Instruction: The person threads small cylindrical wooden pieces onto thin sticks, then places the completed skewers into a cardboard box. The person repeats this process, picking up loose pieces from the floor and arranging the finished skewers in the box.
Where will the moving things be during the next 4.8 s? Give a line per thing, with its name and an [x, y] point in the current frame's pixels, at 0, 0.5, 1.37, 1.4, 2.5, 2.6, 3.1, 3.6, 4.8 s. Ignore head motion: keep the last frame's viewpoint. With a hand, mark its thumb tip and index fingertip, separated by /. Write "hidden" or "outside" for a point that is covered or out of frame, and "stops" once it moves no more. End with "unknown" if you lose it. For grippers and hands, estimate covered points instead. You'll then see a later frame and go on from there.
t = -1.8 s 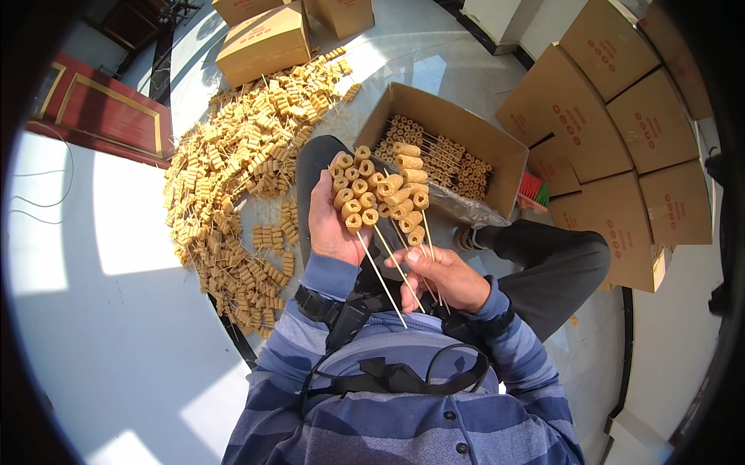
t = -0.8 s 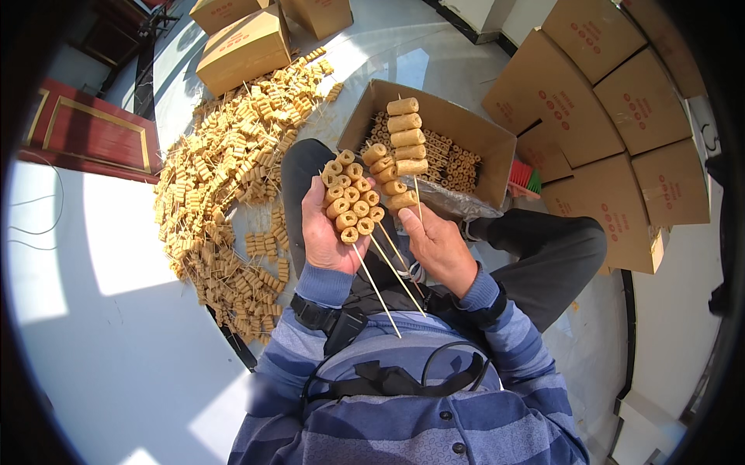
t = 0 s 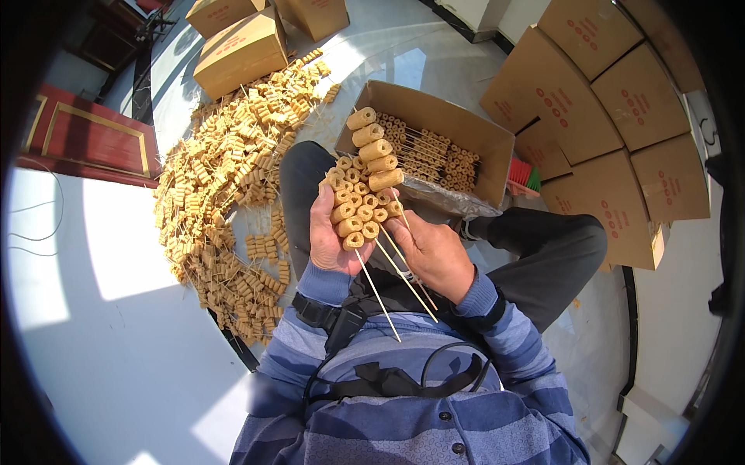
bundle of skewers with tan cylinders: [356, 205] [336, 191] [346, 170] [351, 168] [456, 149] [453, 160] [454, 185] [451, 192] hidden
left hand: [319, 182]/[365, 163] [286, 176]/[339, 155] [305, 161]/[350, 139] [312, 157]/[351, 136] [444, 169]/[462, 122] [439, 178]/[458, 140] [450, 208]/[466, 176] [450, 202]/[465, 191] [225, 279]/[251, 277]
right hand: [393, 228]/[401, 225] [410, 225]/[419, 220] [406, 238]/[424, 184] [408, 234]/[436, 165] [578, 183]/[559, 170] [609, 164]/[591, 151] [575, 162]/[563, 162] [556, 163]/[551, 161] [438, 148]/[431, 149]

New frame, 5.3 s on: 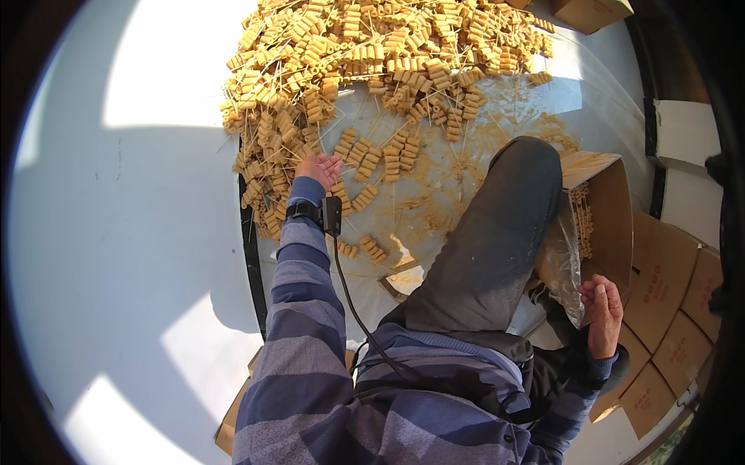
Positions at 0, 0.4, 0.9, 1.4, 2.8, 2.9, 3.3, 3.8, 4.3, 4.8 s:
bundle of skewers with tan cylinders: hidden [365, 122] [547, 150] [547, 146] [597, 222] [609, 224] [626, 265] [625, 291] [617, 287] [604, 290]
left hand: [311, 150]/[325, 156] [401, 195]/[413, 219] [409, 204]/[418, 217] [302, 170]/[289, 162] [507, 315]/[533, 314] [510, 317]/[543, 317] [574, 321]/[571, 279] [595, 340]/[603, 297] [617, 294]/[616, 228] [620, 283]/[623, 233]
right hand: [602, 287]/[594, 278] [559, 275]/[546, 257] [487, 222]/[463, 219] [510, 215]/[479, 213] [543, 286]/[519, 278] [553, 289]/[532, 282] [583, 318]/[569, 316] [578, 339]/[563, 332] [576, 334]/[562, 318] [567, 350]/[545, 336]

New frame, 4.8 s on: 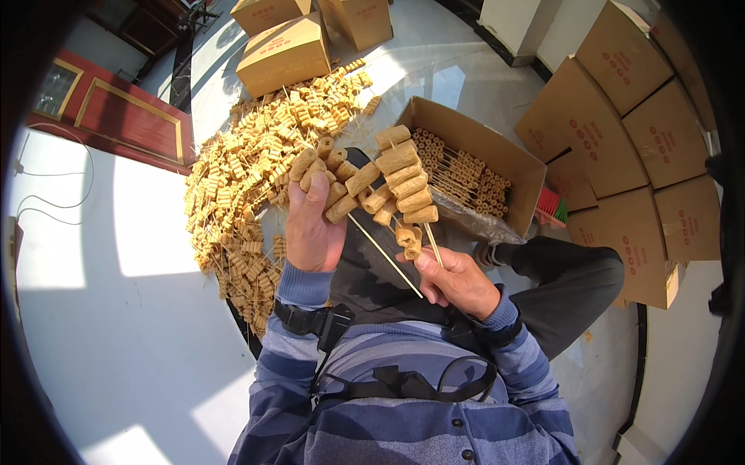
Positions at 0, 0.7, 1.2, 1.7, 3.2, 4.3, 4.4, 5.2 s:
bundle of skewers with tan cylinders: [361, 186] [358, 191] [359, 195] [359, 197] [363, 204] [349, 202] [344, 202] [355, 202]
left hand: [314, 173]/[318, 150] [301, 172]/[330, 155] [324, 185]/[336, 159] [326, 188]/[340, 162] [346, 197]/[353, 176] [317, 188]/[351, 175] [311, 186]/[345, 174] [315, 188]/[352, 167]
right hand: [420, 256]/[402, 263] [418, 257]/[400, 269] [424, 245]/[408, 251] [420, 253]/[407, 258] [417, 254]/[412, 255] [426, 234]/[414, 234] [427, 236]/[418, 237] [411, 252]/[400, 252]

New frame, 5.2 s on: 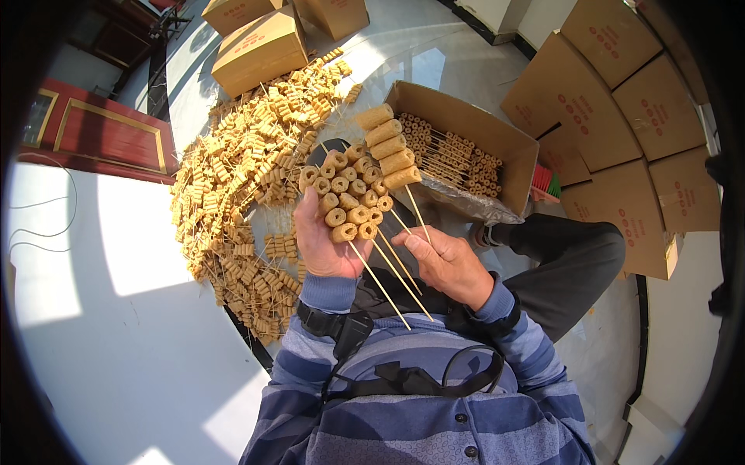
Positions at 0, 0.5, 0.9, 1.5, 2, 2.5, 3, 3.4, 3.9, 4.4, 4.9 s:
bundle of skewers with tan cylinders: [347, 195] [335, 197] [352, 190] [365, 180] [456, 165] [509, 134] [499, 161] [491, 163] [488, 167] [493, 163] [493, 163]
single skewer with tan cylinders: hidden hidden hidden hidden hidden hidden hidden hidden hidden [485, 167] [496, 146]
left hand: [303, 185]/[340, 158] [289, 186]/[334, 164] [297, 186]/[335, 161] [325, 170]/[354, 149] [446, 189]/[438, 160] [493, 160]/[503, 102] [484, 170]/[509, 147] [480, 176]/[502, 155] [477, 178]/[496, 161] [477, 171]/[483, 162] [506, 149]/[500, 150]
right hand: [410, 242]/[398, 243] [424, 230]/[424, 227] [415, 252]/[417, 247] [441, 237]/[450, 195] [444, 220]/[475, 169] [491, 230]/[501, 197] [494, 227]/[495, 210] [484, 229]/[486, 213] [477, 234]/[478, 220] [473, 238]/[475, 222] [508, 200]/[512, 186]

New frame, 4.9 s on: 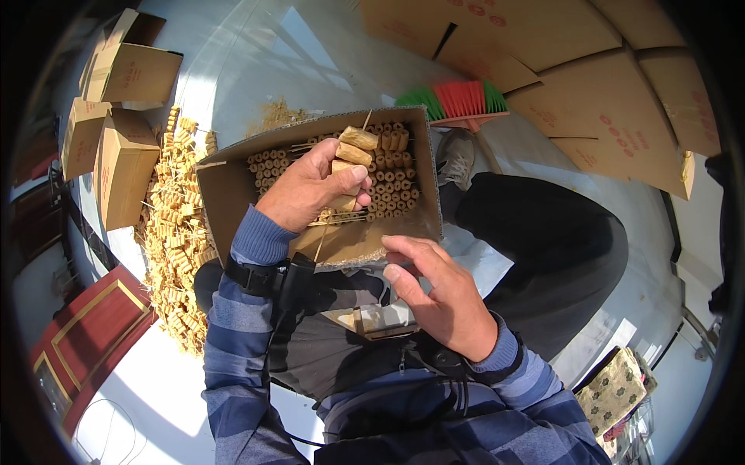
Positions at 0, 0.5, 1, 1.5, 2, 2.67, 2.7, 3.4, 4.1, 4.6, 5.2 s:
single skewer with tan cylinders: [350, 166] [322, 228] [308, 249] [303, 243] [306, 235] [339, 166] [334, 170] [364, 153] [374, 148] [378, 146] [377, 138]
left hand: [363, 170]/[365, 159] [292, 209]/[334, 192] [264, 231]/[313, 207] [304, 261]/[355, 247] [338, 277]/[369, 263] [298, 199]/[301, 194] [291, 196]/[296, 192] [344, 166]/[347, 164] [361, 162]/[362, 154] [369, 161]/[363, 155] [364, 149]/[360, 133]
right hand: [390, 279]/[393, 242] [355, 293]/[338, 298] [346, 311]/[331, 312] [347, 312]/[335, 316] [348, 306]/[336, 307] [359, 303]/[362, 286] [366, 298]/[371, 282] [405, 184]/[407, 174] [405, 151]/[397, 139] [404, 152]/[396, 138] [400, 145]/[399, 131]

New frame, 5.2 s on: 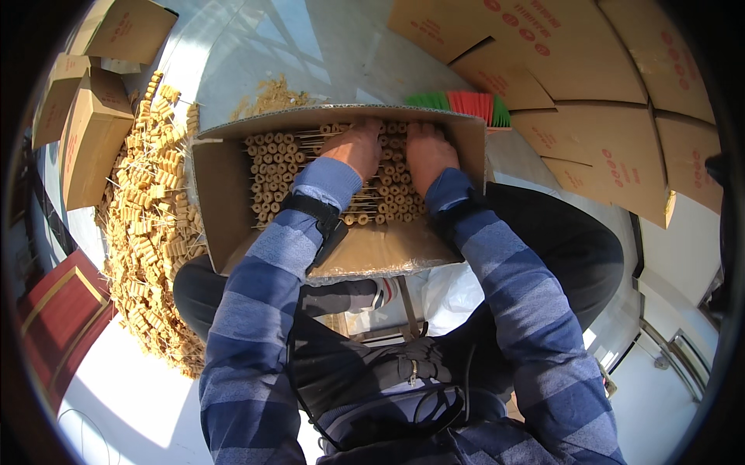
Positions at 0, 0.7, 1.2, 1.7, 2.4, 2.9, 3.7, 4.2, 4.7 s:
single skewer with tan cylinders: [353, 219] [353, 219] [337, 225] [339, 228] [379, 144] [388, 137] [374, 138] [400, 133] [408, 133]
left hand: [378, 145]/[373, 127] [372, 158]/[368, 143] [304, 232]/[303, 214] [304, 234]/[301, 227] [335, 159]/[336, 153] [338, 148]/[343, 139] [323, 168]/[318, 163] [351, 149]/[365, 132] [368, 144]/[378, 131]
right hand: [415, 146]/[415, 131] [414, 147]/[409, 134] [407, 148]/[402, 133] [409, 149]/[406, 136] [408, 157]/[412, 143] [407, 155]/[413, 146] [390, 147]/[407, 143] [402, 164]/[409, 144] [398, 168]/[410, 158]

